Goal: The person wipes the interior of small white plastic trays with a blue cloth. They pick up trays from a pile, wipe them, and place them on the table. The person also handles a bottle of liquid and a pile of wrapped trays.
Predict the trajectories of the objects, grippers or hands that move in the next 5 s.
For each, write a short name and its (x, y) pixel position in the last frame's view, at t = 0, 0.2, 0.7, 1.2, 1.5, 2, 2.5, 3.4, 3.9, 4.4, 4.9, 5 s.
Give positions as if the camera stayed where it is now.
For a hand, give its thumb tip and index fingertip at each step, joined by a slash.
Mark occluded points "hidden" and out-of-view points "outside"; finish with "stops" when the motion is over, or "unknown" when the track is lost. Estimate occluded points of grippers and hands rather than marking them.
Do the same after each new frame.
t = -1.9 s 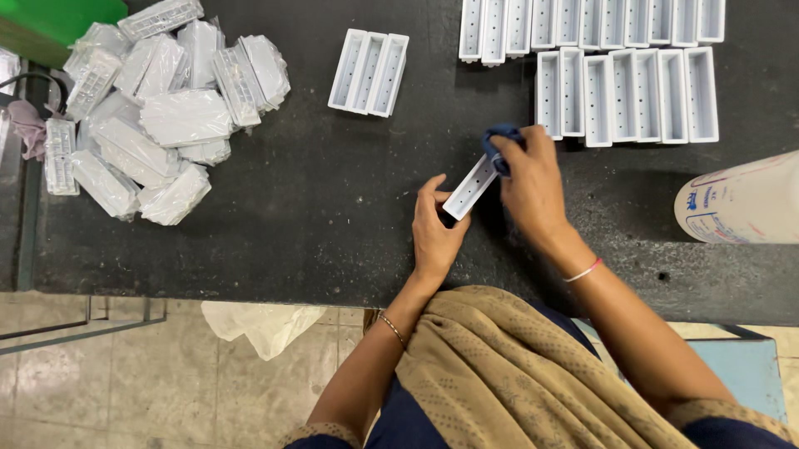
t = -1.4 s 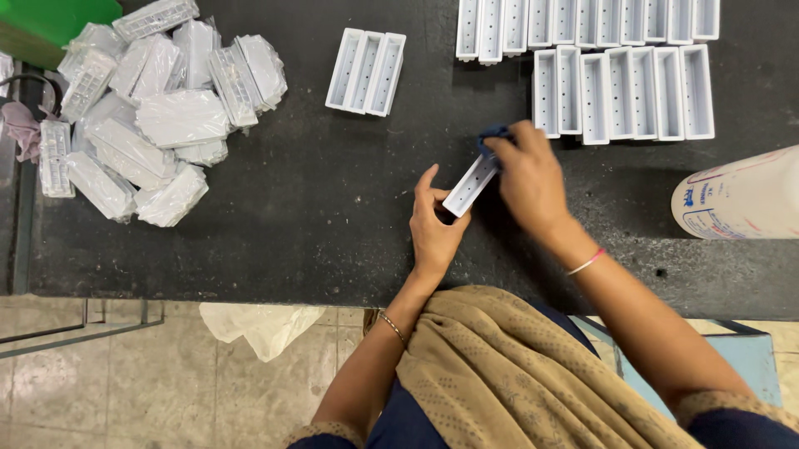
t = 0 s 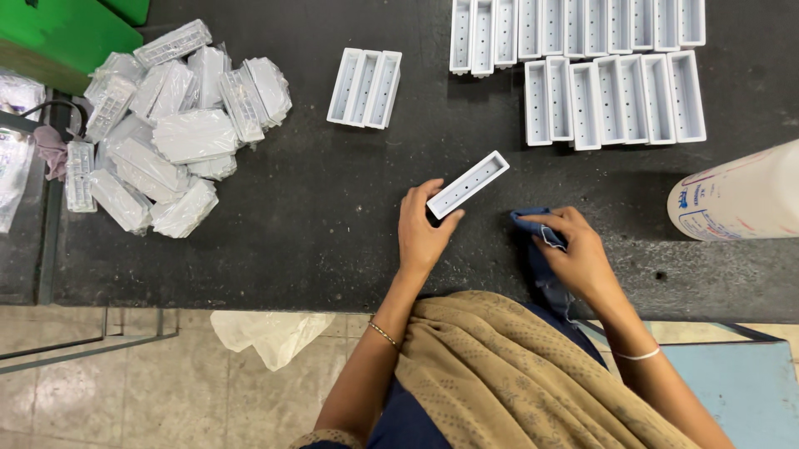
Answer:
blue cloth: (539, 243) (531, 240) (527, 203) (470, 204) (475, 196) (475, 225) (473, 221) (499, 178) (510, 191) (506, 179) (568, 266) (563, 266)
white plastic tray: (468, 185) (468, 185) (443, 180) (454, 179) (455, 182) (455, 180) (455, 178) (451, 172) (453, 169) (453, 167) (451, 153) (441, 118)
left hand: (461, 213)/(439, 181) (471, 216)/(441, 178) (407, 176)/(402, 142) (442, 164)/(439, 148) (443, 163)/(442, 148) (445, 163)/(442, 146) (445, 164)/(442, 146) (449, 168)/(452, 152) (450, 167)/(453, 151) (448, 165)/(452, 151) (446, 188)/(468, 146) (437, 161)/(456, 113)
right hand: (537, 241)/(525, 217) (527, 236)/(515, 212) (519, 191)/(519, 170) (479, 218)/(464, 195) (466, 178)/(462, 160) (465, 207)/(468, 196) (465, 206)/(468, 195) (475, 156)/(482, 142) (491, 165)/(500, 150) (481, 157)/(486, 141) (549, 244)/(555, 231) (543, 246)/(547, 234)

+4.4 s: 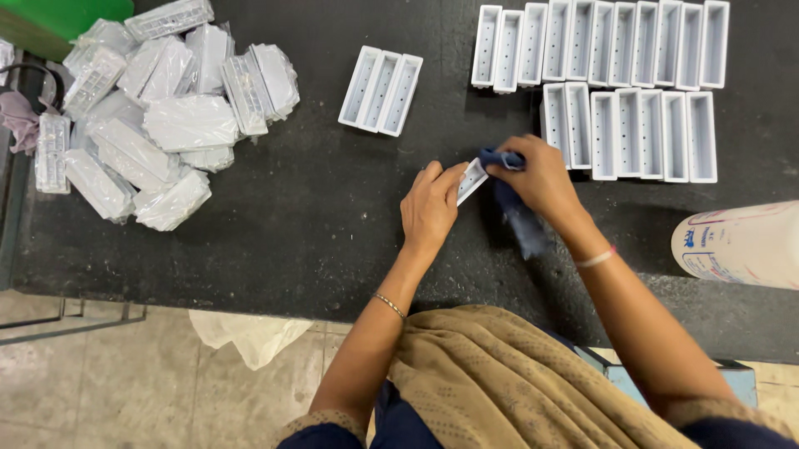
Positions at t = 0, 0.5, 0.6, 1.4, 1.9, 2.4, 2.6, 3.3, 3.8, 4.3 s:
blue cloth: (514, 197) (567, 289) (562, 289) (551, 291) (556, 288) (535, 275) (527, 269) (529, 257) (533, 284) (566, 300)
white plastic tray: (467, 183) (466, 169) (458, 131) (413, 95) stops
white plastic tray: (554, 122) (554, 122) (554, 122) (554, 122) (507, 214) (505, 221) (504, 220) (503, 216) (502, 213) (473, 207)
left hand: (458, 179)/(464, 165) (453, 201)/(480, 161) (445, 172)/(470, 126) (517, 156)/(523, 123) (495, 252)/(485, 229) (502, 220)/(489, 187) (500, 222)/(486, 186) (498, 215)/(488, 181) (498, 209)/(487, 176) (543, 273)/(543, 240)
right hand: (491, 173)/(498, 157) (551, 266)/(557, 254) (544, 267)/(549, 255) (532, 270)/(537, 257) (543, 267)/(550, 255) (525, 255)/(538, 240) (515, 247)/(526, 233) (514, 224)/(527, 216) (522, 264)/(532, 259) (576, 301)/(584, 285)

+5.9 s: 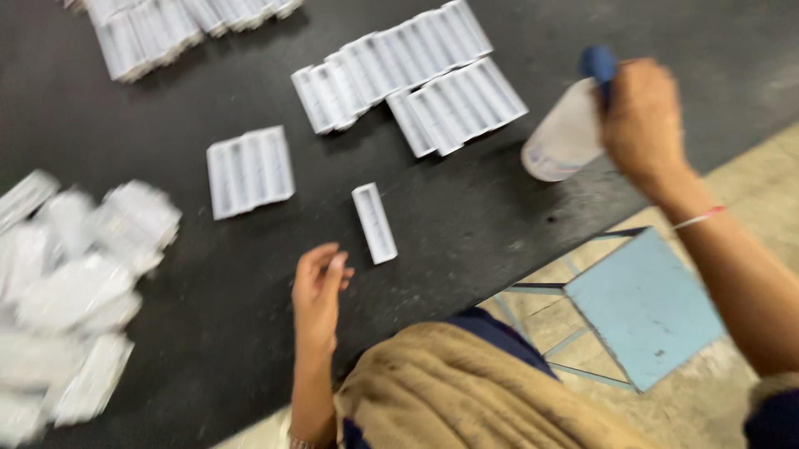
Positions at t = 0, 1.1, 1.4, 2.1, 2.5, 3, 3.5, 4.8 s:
blue cloth: (601, 70) hidden hidden (442, 204) (405, 217) (462, 175) (402, 244) (404, 244)
white plastic tray: (375, 223) (373, 216) (363, 221) (360, 216) (370, 221) stops
large white plastic bottle: (569, 130) (590, 110) (581, 118) (571, 121) stops
left hand: (339, 261)/(335, 248) (393, 231)/(362, 209) (352, 237)/(358, 205) (352, 219)/(340, 204) (368, 214)/(355, 201) (372, 213)/(360, 195) (373, 216)/(355, 193) (374, 214)/(356, 189)
right hand: (604, 93)/(623, 86) (587, 94)/(594, 80) (570, 113)/(577, 99) (449, 176)/(449, 166) (421, 188)/(412, 190) (467, 161)/(471, 155) (396, 234)/(398, 228) (392, 234)/(404, 230)

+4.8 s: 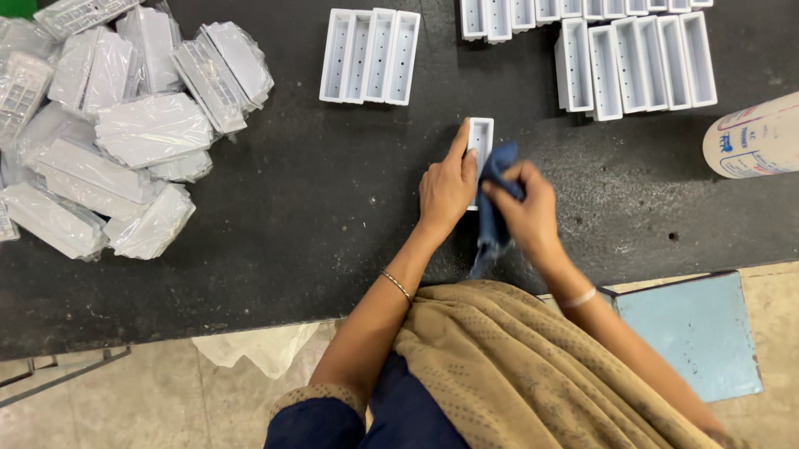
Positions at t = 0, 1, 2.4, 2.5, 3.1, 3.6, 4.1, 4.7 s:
blue cloth: (496, 200) (559, 239) (561, 239) (563, 236) (573, 222) (515, 226) (514, 213) (509, 213)
white plastic tray: (478, 160) (477, 145) (424, 62) stops
white plastic tray: (498, 17) (498, 17) (500, 120) (497, 159) (493, 183) (499, 184) (498, 185) (498, 177)
white plastic tray: (473, 16) (473, 16) (477, 119) (475, 154) (404, 193) (404, 200) stops
left hand: (473, 153)/(464, 118) (484, 189)/(496, 146) (468, 174)/(484, 156) (465, 208)/(483, 189) (438, 229)/(425, 196) (491, 182)/(485, 148) (493, 183)/(485, 145) (491, 178)/(484, 140)
right hand: (487, 183)/(501, 184) (568, 227)/(579, 232) (578, 230)/(584, 231) (580, 225)/(587, 226) (585, 209)/(595, 209) (509, 215)/(523, 210) (512, 189)/(532, 191) (511, 184)/(531, 187)

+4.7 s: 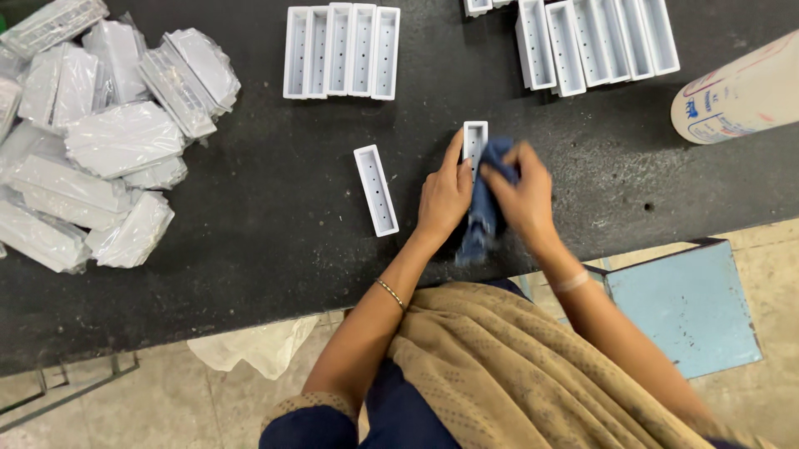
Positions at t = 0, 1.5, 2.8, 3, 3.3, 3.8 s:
blue cloth: (487, 197) (523, 202) (513, 212) (483, 168) (518, 141) (516, 168)
left hand: (468, 163)/(458, 127) (510, 185)/(498, 153) (457, 139)/(449, 123) (459, 133)/(450, 114) (472, 148)/(445, 129) (496, 162)/(473, 137)
right hand: (486, 168)/(506, 169) (526, 175)/(526, 155) (500, 182)/(506, 166) (476, 133)/(481, 121) (508, 111)/(510, 94) (496, 137)/(497, 120)

